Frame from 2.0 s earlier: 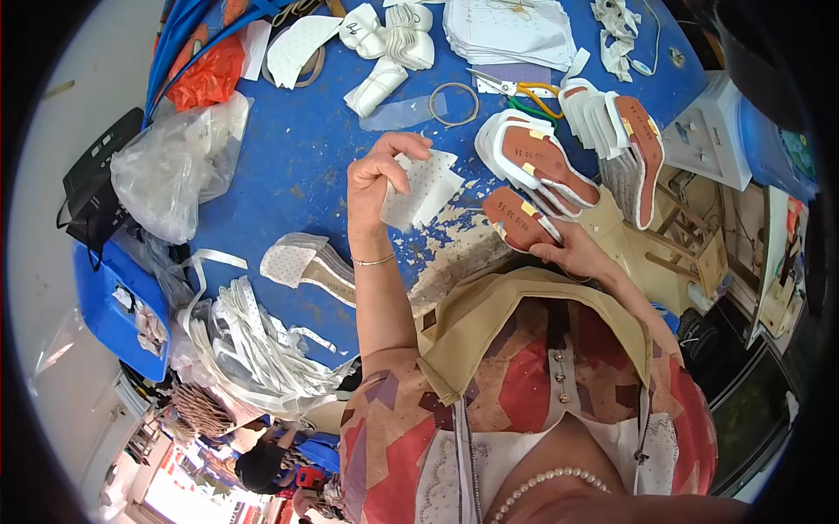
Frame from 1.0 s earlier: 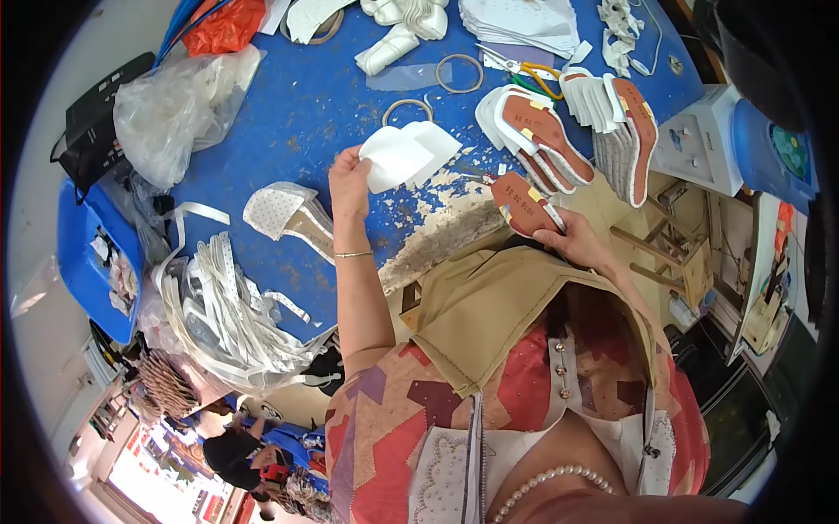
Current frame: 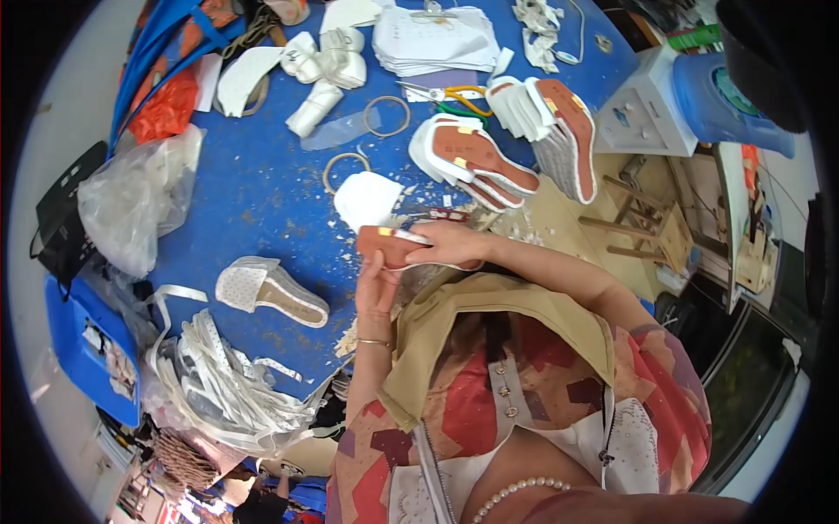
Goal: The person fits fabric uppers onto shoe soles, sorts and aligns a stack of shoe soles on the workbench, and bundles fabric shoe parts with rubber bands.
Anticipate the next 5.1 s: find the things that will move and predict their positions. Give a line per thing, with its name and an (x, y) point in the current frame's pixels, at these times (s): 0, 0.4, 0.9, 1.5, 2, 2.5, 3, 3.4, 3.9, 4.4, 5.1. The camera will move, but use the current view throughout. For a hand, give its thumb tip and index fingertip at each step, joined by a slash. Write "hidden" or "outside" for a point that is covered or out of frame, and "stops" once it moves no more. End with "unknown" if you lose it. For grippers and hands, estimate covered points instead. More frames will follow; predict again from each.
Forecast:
single red-brown shoe sole: (404, 248) (387, 265) stops
large stack of soles with white uppers: (551, 131) (551, 131) (549, 126) (552, 107) (556, 100) (586, 94) (566, 78) stops
left hand: (380, 253)/(384, 237) (361, 270)/(362, 264) (377, 287)/(359, 283) (545, 137)/(534, 121) (551, 126)/(543, 116) (582, 116)/(567, 96) (567, 97)/(549, 75) (564, 101)/(546, 75) (571, 104)/(545, 82) (572, 106)/(544, 85) (556, 107)/(534, 91)
right hand: (424, 260)/(420, 246) (558, 194)/(574, 162) (558, 164)/(581, 131) (572, 146)/(596, 111) (583, 137)/(600, 103) (610, 113)/(603, 99) (588, 91)/(578, 81) (587, 86)/(577, 78) (586, 82)/(585, 63) (592, 57)/(593, 38) (528, 45)/(521, 37)

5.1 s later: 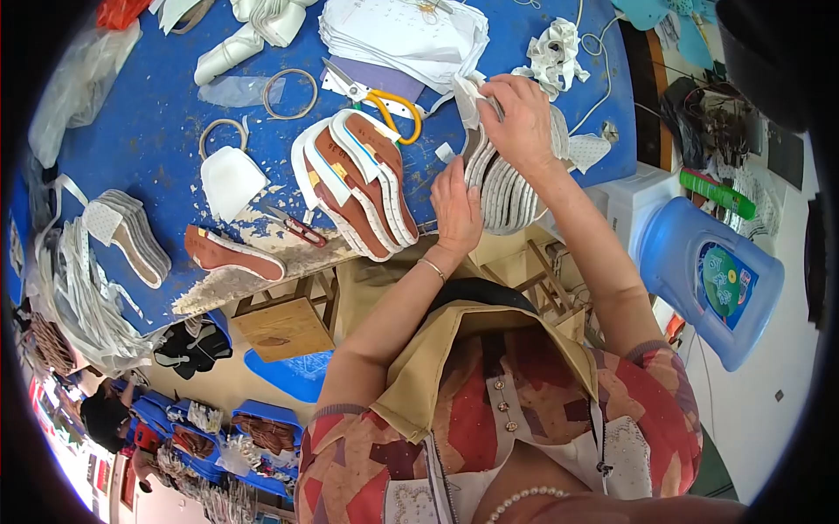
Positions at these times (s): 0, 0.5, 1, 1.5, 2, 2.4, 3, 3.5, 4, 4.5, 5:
medium stack of soles with white uppers: (354, 182) (354, 182) (354, 182) (354, 182) (354, 184) (358, 183) (382, 176) (381, 181) stops
left hand: (476, 191)/(461, 160) (472, 150)/(449, 122) (463, 129)/(457, 126) (493, 171)/(488, 141) (324, 244)/(310, 225) (338, 243)/(329, 214) (368, 254)/(357, 207) (371, 253)/(362, 206) (371, 253)/(364, 208) (373, 250)/(364, 208) (377, 255)/(369, 213)
right hand: (489, 103)/(486, 88) (486, 105)/(485, 94) (488, 101)/(491, 94) (505, 102)/(504, 93) (384, 207)/(391, 169) (378, 206)/(381, 165) (394, 203)/(391, 175) (398, 203)/(392, 181) (399, 204)/(394, 180) (402, 203)/(398, 181) (404, 206)/(398, 187)

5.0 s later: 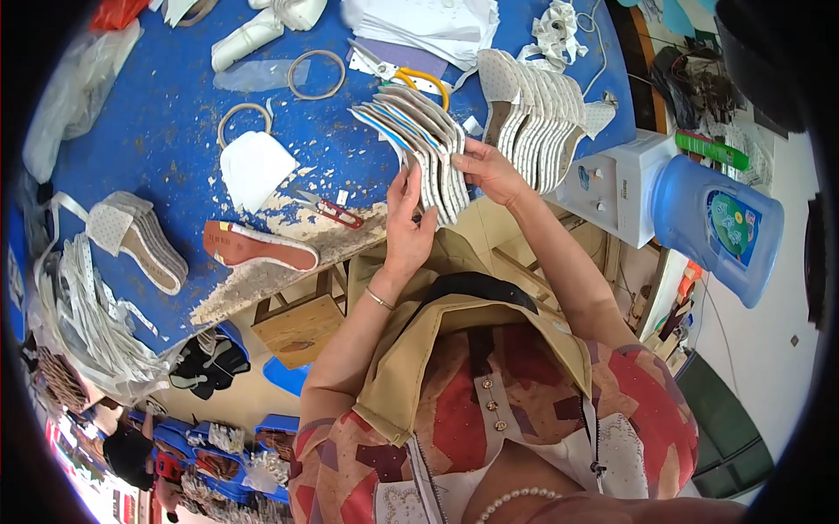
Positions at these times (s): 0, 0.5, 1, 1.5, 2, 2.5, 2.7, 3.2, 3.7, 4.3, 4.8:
medium stack of soles with white uppers: (421, 149) (472, 124) (479, 108) (483, 112) (452, 97) stops
left hand: (430, 214)/(421, 171) (463, 187)/(469, 136) (474, 174)/(477, 125) (470, 183)/(466, 136) (272, 158)/(274, 135) (178, 101)/(178, 92) (190, 102)/(191, 98) (187, 108)/(188, 99) (138, 173)/(132, 157) (136, 293)/(144, 290) (134, 276)/(147, 251)
right hand: (452, 164)/(442, 148) (499, 147)/(489, 135) (505, 137)/(495, 124) (571, 119)/(568, 111) (382, 12)/(383, 2) outside outside outside (240, 43)/(237, 39) (239, 185)/(232, 177) (256, 208)/(248, 198)

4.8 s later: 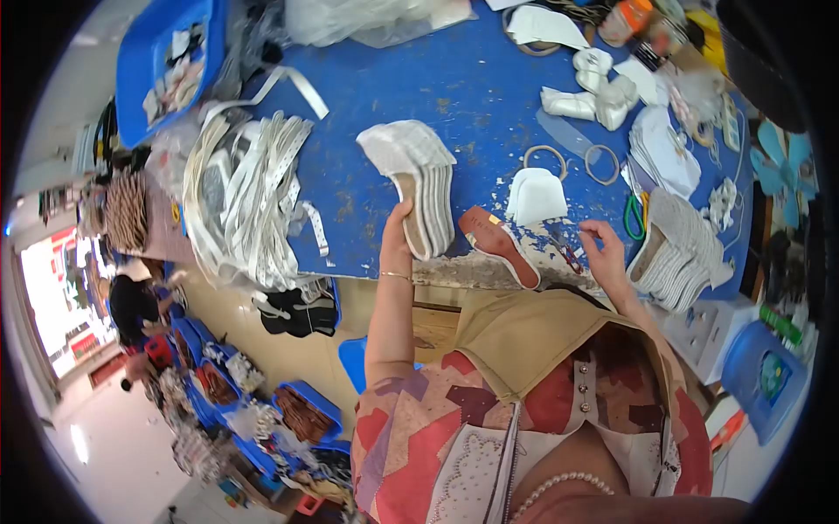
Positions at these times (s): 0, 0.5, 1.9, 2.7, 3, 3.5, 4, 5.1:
small stack of soles with white uppers: (416, 181) (427, 200) (406, 189) stops
left hand: (411, 203)/(428, 193) (419, 220)/(466, 197) (406, 207)/(417, 211) (678, 313)/(677, 309) (690, 382)/(695, 381) (675, 430)/(690, 429) (686, 400)/(702, 395) (645, 337)/(662, 318)
right hand: (585, 237)/(581, 228) (583, 246)/(580, 237) (571, 266)/(565, 256) (617, 199)/(612, 191) (620, 144)/(615, 138) (638, 131)/(633, 127) (652, 132)/(646, 129) (651, 160)/(646, 160)

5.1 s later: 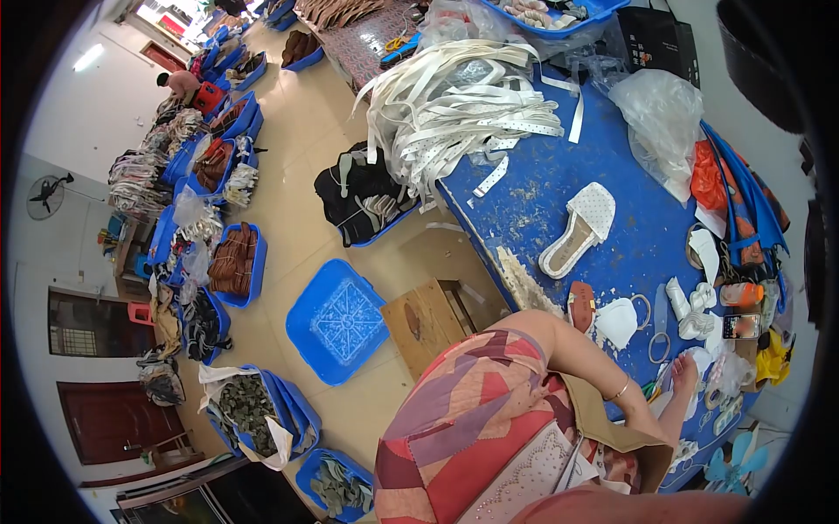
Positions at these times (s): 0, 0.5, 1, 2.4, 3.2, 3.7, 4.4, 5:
left hand: (643, 431)/(656, 428) (646, 435)/(656, 434) (632, 445)/(644, 444) (608, 302)/(609, 301) (612, 298)/(613, 297) (609, 308)/(607, 301) (614, 306)/(614, 302) (624, 384)/(626, 382)
right hand: (686, 364)/(681, 363) (677, 386)/(672, 385) (687, 354)/(681, 354) (620, 349)/(619, 350) (617, 361)/(616, 360) (592, 381)/(593, 379) (596, 401)/(595, 400) (615, 449)/(613, 447)

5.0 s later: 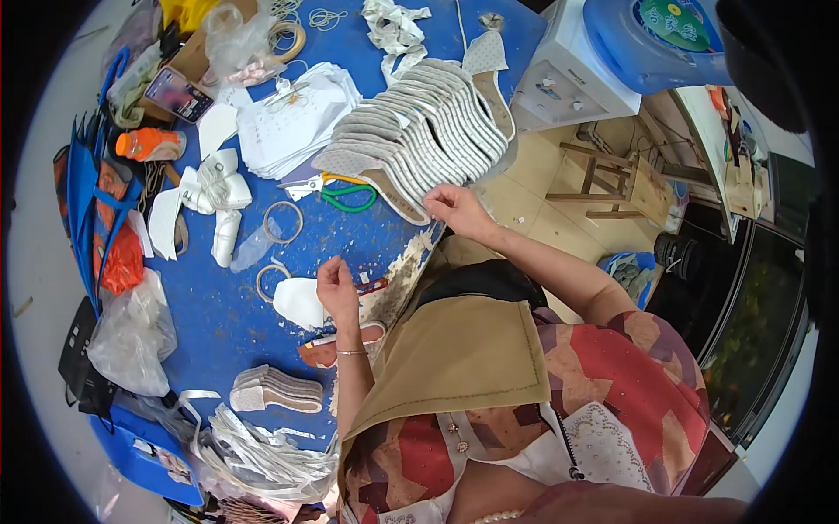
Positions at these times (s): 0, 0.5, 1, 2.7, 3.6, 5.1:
left hand: (341, 266)/(339, 258) (373, 231)/(371, 225) (385, 218)/(385, 213) (393, 188)/(392, 183) (391, 188)/(390, 182) unknown
right hand: (430, 208)/(429, 210) (457, 145)/(452, 137) (452, 107)/(448, 95) (495, 59)/(492, 52) (469, 50)/(466, 46) (441, 79)/(437, 71)

